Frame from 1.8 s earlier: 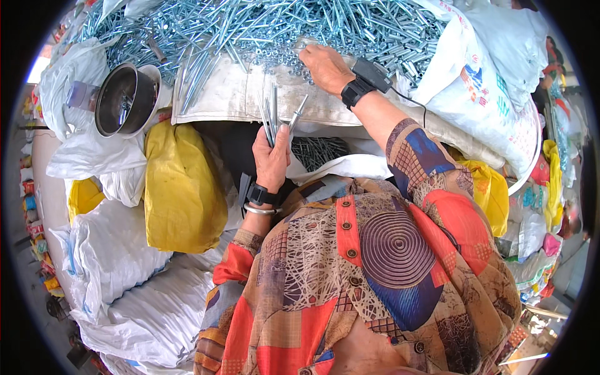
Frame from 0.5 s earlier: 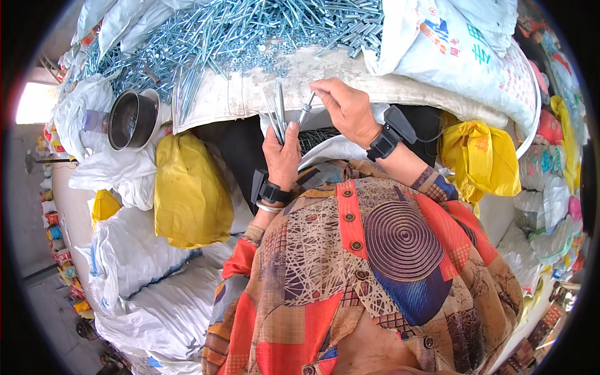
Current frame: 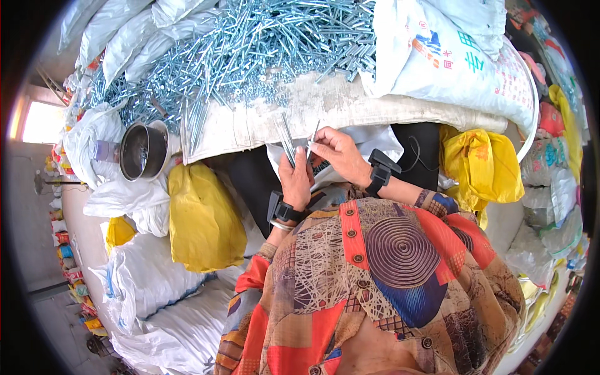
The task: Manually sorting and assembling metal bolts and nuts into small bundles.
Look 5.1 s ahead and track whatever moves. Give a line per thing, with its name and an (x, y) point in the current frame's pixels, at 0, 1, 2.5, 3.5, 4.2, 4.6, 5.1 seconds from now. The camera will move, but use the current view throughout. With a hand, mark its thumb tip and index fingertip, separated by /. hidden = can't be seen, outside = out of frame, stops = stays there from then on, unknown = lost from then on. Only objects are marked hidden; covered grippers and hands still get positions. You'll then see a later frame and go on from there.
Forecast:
bunch of long silver bolts: (288, 142) (278, 75) (304, 72) (306, 71) (271, 84) (282, 116) (290, 124)
long silver bolt: (311, 142) hidden (309, 105) (312, 109) (311, 120) hidden hidden
long silver bolt: hidden hidden hidden hidden hidden (299, 101) (316, 112)
left hand: (299, 148)/(305, 154) (295, 88)/(289, 91) (307, 87)/(292, 90) (312, 85)/(291, 85) (279, 97)/(280, 107) (294, 122)/(289, 139) (305, 131)/(303, 141)
right hand: (315, 144)/(310, 143) (298, 108)/(305, 100) (319, 83)/(309, 76) (313, 97)/(314, 97) (313, 131)/(322, 127) (356, 85)/(354, 82) (353, 79)/(352, 70)

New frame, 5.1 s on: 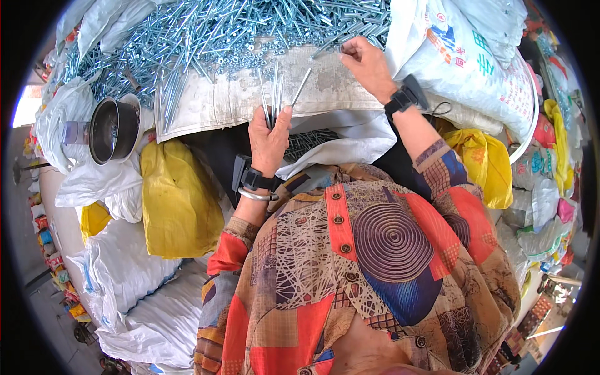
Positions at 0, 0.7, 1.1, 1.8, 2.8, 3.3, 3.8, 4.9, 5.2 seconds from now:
bunch of long silver bolts: (272, 98) (283, 109) (283, 110) (265, 106) (248, 110) (248, 111) (254, 111) (248, 113) (249, 113)
long silver bolt: (301, 88) (316, 100) (316, 100) (295, 99) (273, 95) (275, 94) (281, 96) (272, 96) (273, 97)
left hand: (288, 107)/(284, 118) (298, 121)/(290, 127) (300, 121)/(293, 127) (278, 114)/(282, 122) (263, 114)/(266, 121) (266, 116)/(266, 123) (276, 118)/(268, 127) (266, 119)/(266, 125) (269, 119)/(267, 126)
right hand: (344, 56)/(344, 47) (335, 79)/(336, 68) (333, 83)/(335, 71) (341, 59)/(338, 54) (291, 70)/(292, 65) (285, 71)/(284, 65) (291, 82)/(285, 75) (274, 62)/(269, 59) (280, 75)/(274, 68)

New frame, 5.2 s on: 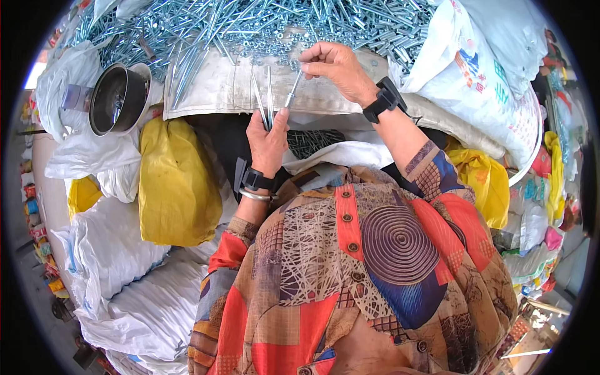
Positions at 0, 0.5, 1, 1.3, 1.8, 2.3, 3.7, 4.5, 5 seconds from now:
bunch of long silver bolts: (265, 101) (279, 96) (269, 55) (303, 43) (303, 40) (308, 39) (306, 43) (276, 85) (279, 89)
long silver bolt: (293, 89) (308, 92) (321, 64) (318, 66) (315, 69) (317, 75) hidden hidden hidden
long silver bolt: hidden hidden hidden hidden hidden hidden hidden (291, 71) (301, 83)
left hand: (285, 110)/(282, 117) (294, 106)/(288, 119) (293, 66)/(290, 73) (319, 60)/(313, 55) (321, 55)/(305, 55) (325, 56)/(307, 55) (323, 58)/(301, 59) (284, 94)/(287, 102) (288, 102)/(281, 116)
right hand: (304, 68)/(299, 60) (307, 97)/(301, 99) (319, 65)/(321, 61) (310, 76)/(314, 69) (297, 73)/(301, 58) (328, 57)/(319, 68) (313, 82)/(315, 74) (320, 113)/(320, 106) (349, 64)/(350, 57)

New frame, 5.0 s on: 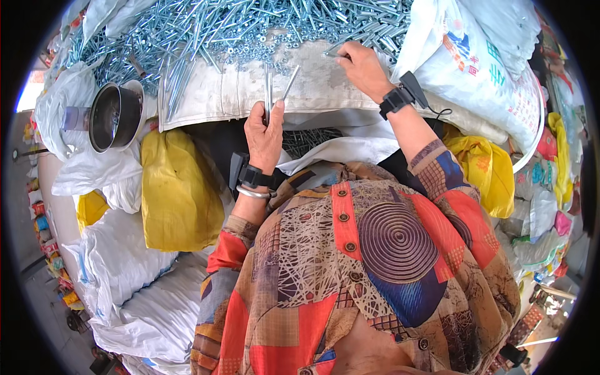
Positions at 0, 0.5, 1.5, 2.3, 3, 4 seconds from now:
bunch of long silver bolts: (268, 93) (278, 99) (249, 102) (249, 103) (256, 101) (265, 96)
long silver bolt: (290, 83) (306, 95) (277, 91) (275, 90) (282, 87) (283, 89)
left hand: (278, 104)/(273, 119) (289, 110)/(280, 123) (265, 108)/(265, 121) (266, 109)/(264, 119) (274, 106)/(272, 119) (277, 102)/(265, 117)
right hand: (337, 59)/(338, 52) (326, 72)/(320, 74) (298, 71)/(297, 66) (293, 72)/(291, 66) (299, 68)/(291, 61) (292, 73)/(288, 71)

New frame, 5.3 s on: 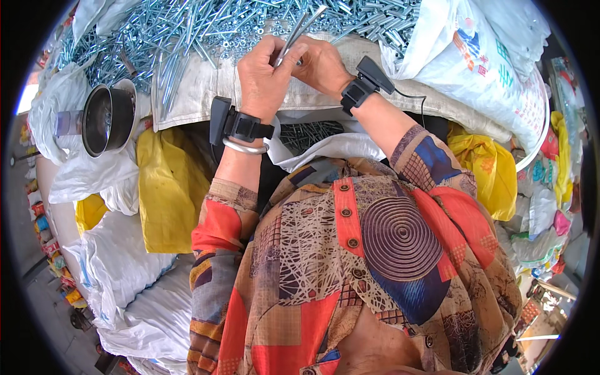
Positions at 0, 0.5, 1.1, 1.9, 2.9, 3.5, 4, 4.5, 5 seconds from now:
bunch of long silver bolts: (294, 36) (292, 34) (297, 35) (279, 66) (279, 97) (271, 101) (271, 73) (257, 89) (198, 104)
long silver bolt: (299, 63) (296, 66) (299, 65) (306, 105) hidden hidden hidden hidden hidden
yellow woven sack: (486, 172) (486, 172) (486, 172) (486, 172) (486, 172) (486, 172) (486, 172) (465, 160) (456, 161)
left hand: (302, 47)/(291, 51) (302, 44)/(280, 54) (307, 45)/(283, 54) (296, 83)/(298, 84) (285, 110)/(282, 117) (275, 113)/(283, 115) (275, 88)/(281, 89) (263, 102)/(269, 102) (207, 114)/(212, 123)
right hand: (281, 67)/(288, 53) (302, 50)/(296, 54) (318, 40)/(307, 54) (306, 111)/(308, 111) (309, 124)/(312, 118) (369, 119)/(373, 111) (531, 211)/(522, 207) (454, 167)/(462, 163) (455, 163)/(462, 159)

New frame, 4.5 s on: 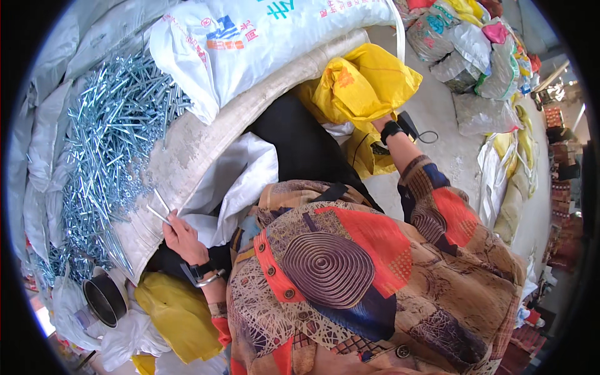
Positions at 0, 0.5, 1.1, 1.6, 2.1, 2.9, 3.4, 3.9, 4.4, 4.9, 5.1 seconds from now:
bunch of long silver bolts: (161, 210) (143, 248) (148, 247) (148, 248) (154, 245) stops
yellow woven sack: (364, 86) (362, 94) (383, 90) (370, 107) (370, 104) (376, 108) hidden hidden hidden hidden hidden
left hand: (171, 215)/(177, 210) (153, 250)/(162, 252) (157, 250)/(165, 248) (159, 252)/(163, 256) (163, 251)/(165, 255) (163, 245)/(165, 248) (163, 246)/(166, 250) stops
right hand: (366, 101)/(369, 89) (365, 95)/(368, 86) (364, 77)/(366, 68) (367, 94)/(368, 84) (368, 105)/(369, 95) (366, 99)/(367, 90) unknown

